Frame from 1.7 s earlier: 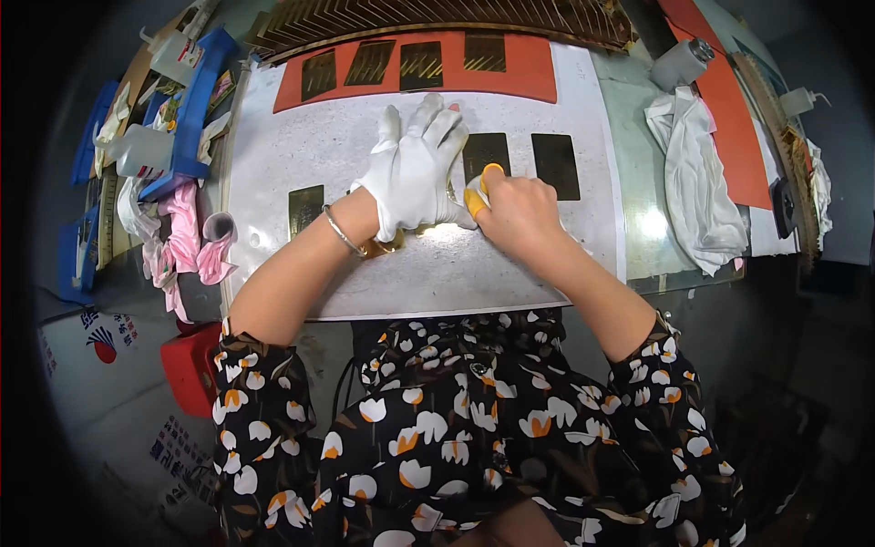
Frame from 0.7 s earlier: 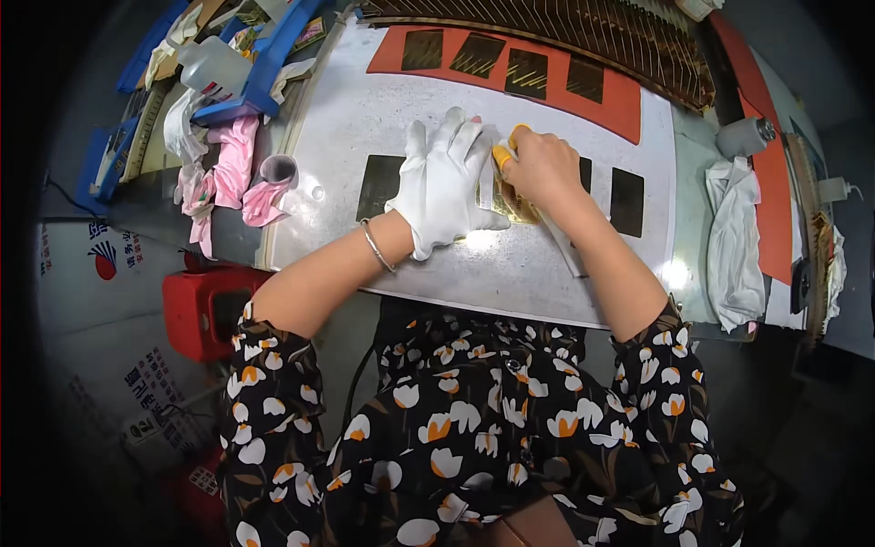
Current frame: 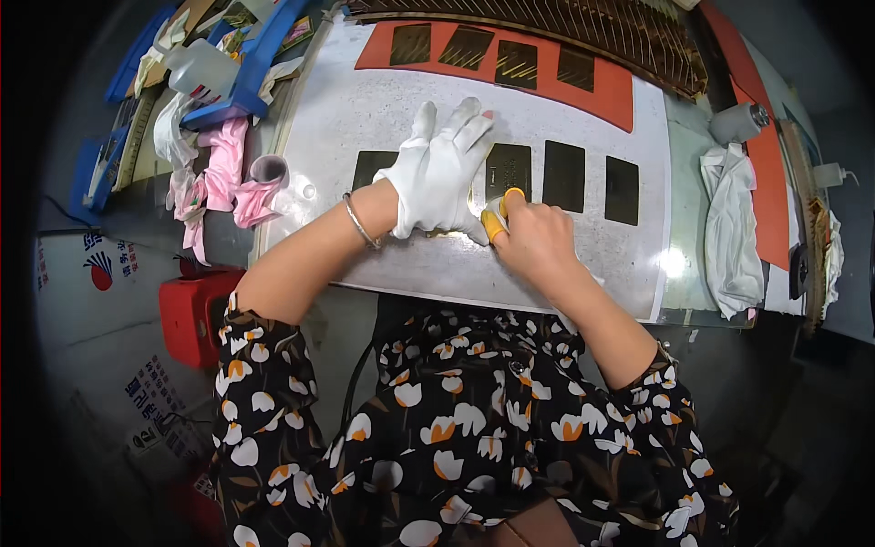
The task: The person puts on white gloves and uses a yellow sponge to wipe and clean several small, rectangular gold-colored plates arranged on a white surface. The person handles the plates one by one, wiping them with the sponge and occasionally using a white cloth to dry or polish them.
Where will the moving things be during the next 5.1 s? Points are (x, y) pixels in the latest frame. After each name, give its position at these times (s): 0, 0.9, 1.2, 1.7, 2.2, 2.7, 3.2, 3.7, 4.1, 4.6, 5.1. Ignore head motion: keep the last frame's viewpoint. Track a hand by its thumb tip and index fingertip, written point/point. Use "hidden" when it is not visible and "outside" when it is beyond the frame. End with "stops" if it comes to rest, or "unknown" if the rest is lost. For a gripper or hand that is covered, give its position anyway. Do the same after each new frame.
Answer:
white cloth wiping pad: (496, 216) (451, 168) (444, 198) (452, 244) (387, 151) (377, 168) (376, 224) (450, 303) (646, 311) (667, 305) (667, 303)
rectangular gold plate: (621, 190) (621, 190) (621, 190) (621, 190) (621, 190) (621, 190) (621, 190) (621, 190) (621, 190) (618, 192) (640, 212)
left hand: (480, 225)/(486, 136) (439, 220)/(428, 140) (438, 224)/(436, 144) (407, 232)/(416, 133) (371, 222)/(361, 135) (371, 218)/(364, 138) (365, 236)/(368, 142) (340, 182)/(317, 114) (606, 221)/(616, 145) (606, 216)/(604, 153) (627, 212)/(642, 178)
right hand: (492, 220)/(514, 217) (445, 169)/(466, 161) (444, 202)/(464, 194) (446, 251)/(470, 244) (390, 149)/(406, 141) (379, 175)/(395, 169) (374, 229)/(395, 223) (440, 304)/(459, 296) (644, 292)/(643, 297) (671, 282)/(669, 285) (674, 280)/(670, 281)

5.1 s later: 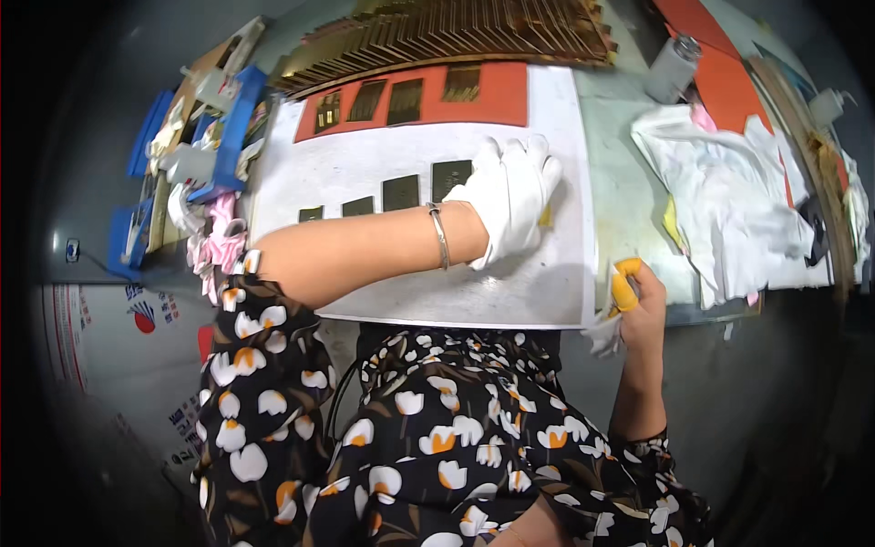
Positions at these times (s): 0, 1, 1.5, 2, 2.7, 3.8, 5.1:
white cloth wiping pad: (607, 304) (609, 305) (609, 306) (610, 302) (611, 302) (621, 300) (635, 287)
rectangular gold plate: (545, 208) (520, 206) stops
rectangular gold plate: (451, 181) (451, 188) (447, 190) (464, 196) (454, 202) stops
rectangular gold plate: (358, 206) (358, 206) (358, 206) (358, 206) (358, 206) (366, 228) (348, 222)
rectangular gold plate: (310, 215) (310, 215) (310, 215) (310, 215) (310, 215) hidden (316, 234)
left hand: (533, 211)/(541, 171) (456, 229)/(450, 150) (447, 228)/(434, 155) (451, 226)/(459, 172) (405, 237)/(400, 172) (368, 260)/(358, 195) (318, 254)/(309, 205)
right hand: (610, 275)/(610, 278) (617, 275)/(613, 274) (619, 275)/(614, 275) (618, 274)/(614, 273) (621, 273)/(618, 273) (635, 270)/(630, 265) (651, 260)/(644, 259)

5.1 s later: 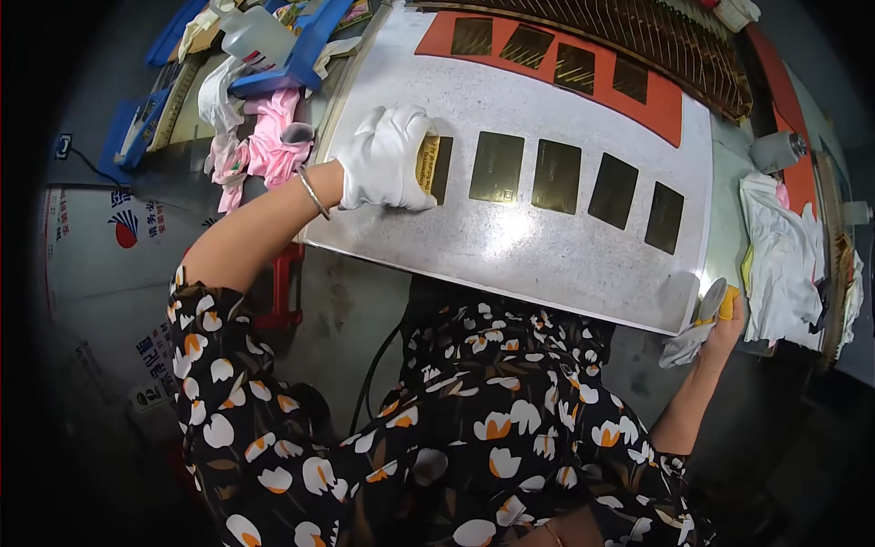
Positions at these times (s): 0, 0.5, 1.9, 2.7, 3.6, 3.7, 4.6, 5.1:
left hand: (423, 192)/(429, 131) (428, 197)/(436, 142) (465, 109)/(491, 117) (534, 115)/(547, 119) (587, 128)/(595, 130) (588, 131)/(597, 133) (680, 169)/(662, 157) (714, 200)/(693, 180)

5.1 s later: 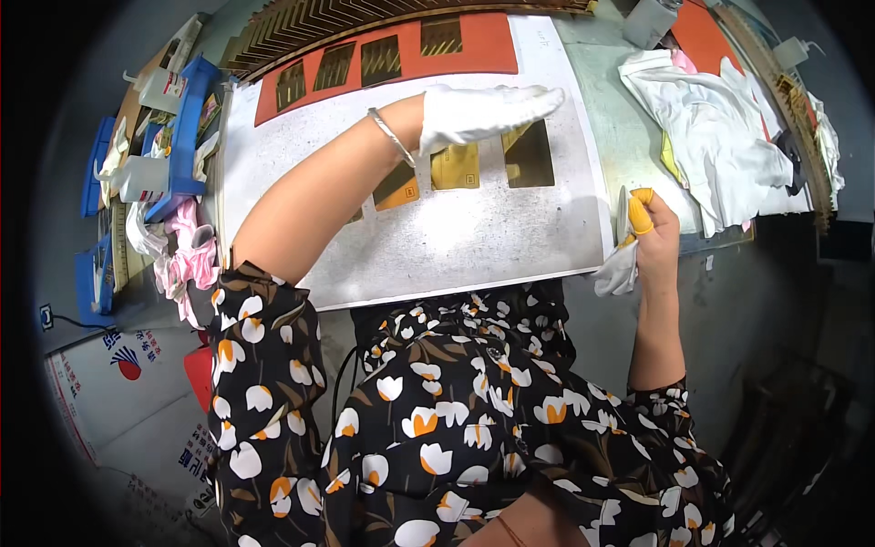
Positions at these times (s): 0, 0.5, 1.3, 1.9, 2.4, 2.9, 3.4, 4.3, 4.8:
white cloth wiping pad: (622, 230) (631, 203) (370, 324) (580, 224) (534, 191) (524, 173) (593, 168) (609, 229) (529, 181)
left hand: (559, 107)/(547, 98) (443, 128)/(461, 71) (244, 192)/(248, 132) (562, 149)/(592, 131) (506, 126)/(515, 97) (510, 133)/(517, 100) (465, 105)/(467, 71) (531, 119)/(562, 119) (537, 127)/(551, 136)
right hand: (629, 204)/(624, 201) (641, 177)/(633, 171) (349, 310)/(361, 309) (579, 221)/(595, 215) (544, 191)/(549, 183) (535, 174)/(533, 169) (571, 144)/(574, 140) (597, 201)/(596, 201) (536, 177)/(533, 166)

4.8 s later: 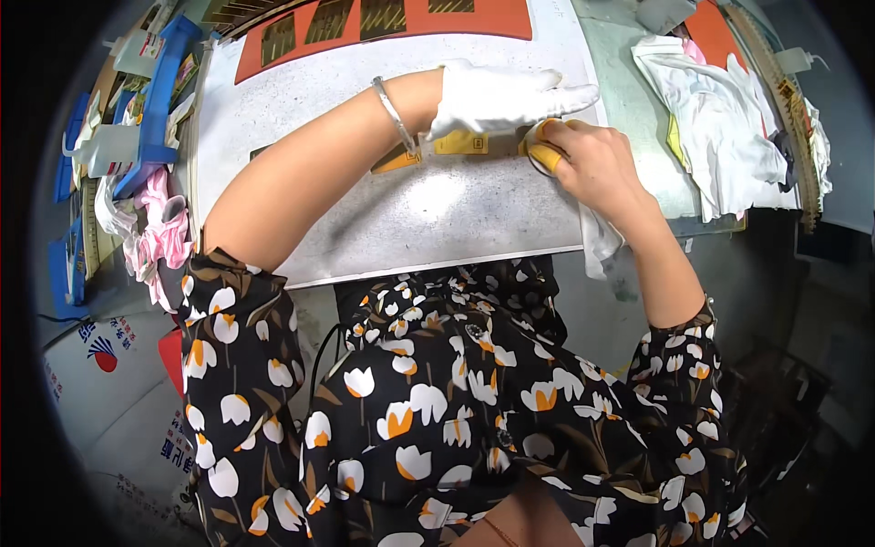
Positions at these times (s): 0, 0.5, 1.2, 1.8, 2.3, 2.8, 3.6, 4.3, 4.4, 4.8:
white cloth wiping pad: (537, 150) (646, 168) (153, 65) (98, 106) (93, 109) (102, 99) (696, 156) (680, 155) (685, 184) (698, 174)
small stack of gold plates: hidden hidden hidden hidden hidden hidden (108, 95) outside outside hidden
left hand: (561, 93)/(570, 106) (446, 58)/(465, 22) (140, 144)/(103, 167) (139, 126)/(119, 141) (138, 125)/(118, 139) (138, 128)/(115, 138) (112, 112)/(99, 108) unknown
right hand: (546, 146)/(542, 135) (630, 113)/(628, 100) (147, 45)/(137, 54) unknown

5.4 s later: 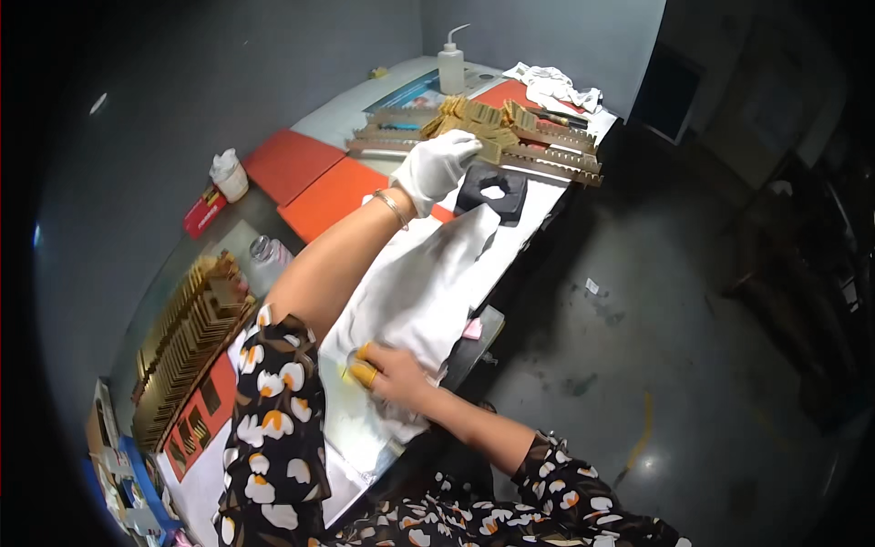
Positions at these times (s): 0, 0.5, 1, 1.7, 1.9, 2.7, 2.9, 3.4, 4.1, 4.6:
white cloth wiping pad: (362, 379) (400, 438) (384, 448) (379, 341) (405, 329) (296, 427) (283, 422) (287, 426) (311, 454) (288, 464)
small stack of gold plates: (485, 145) (524, 144) (542, 148) hidden hidden hidden hidden hidden hidden hidden
left hand: (469, 159)/(476, 148) (506, 154)/(513, 141) (533, 154)/(539, 142) (214, 400)/(198, 367) (217, 500)/(198, 479) (298, 479)/(255, 448) (301, 468)/(256, 441) (304, 461)/(258, 423) (310, 470)/(266, 420) (275, 485)/(232, 448)
right hand: (356, 371)/(360, 362) (354, 401)/(355, 384) (334, 399)/(335, 393) (381, 343)/(377, 327) (392, 321)/(402, 305) (292, 427)/(294, 414) (281, 416)/(278, 407) (287, 424)/(288, 413) (307, 456)/(317, 443) (278, 462)/(283, 445)

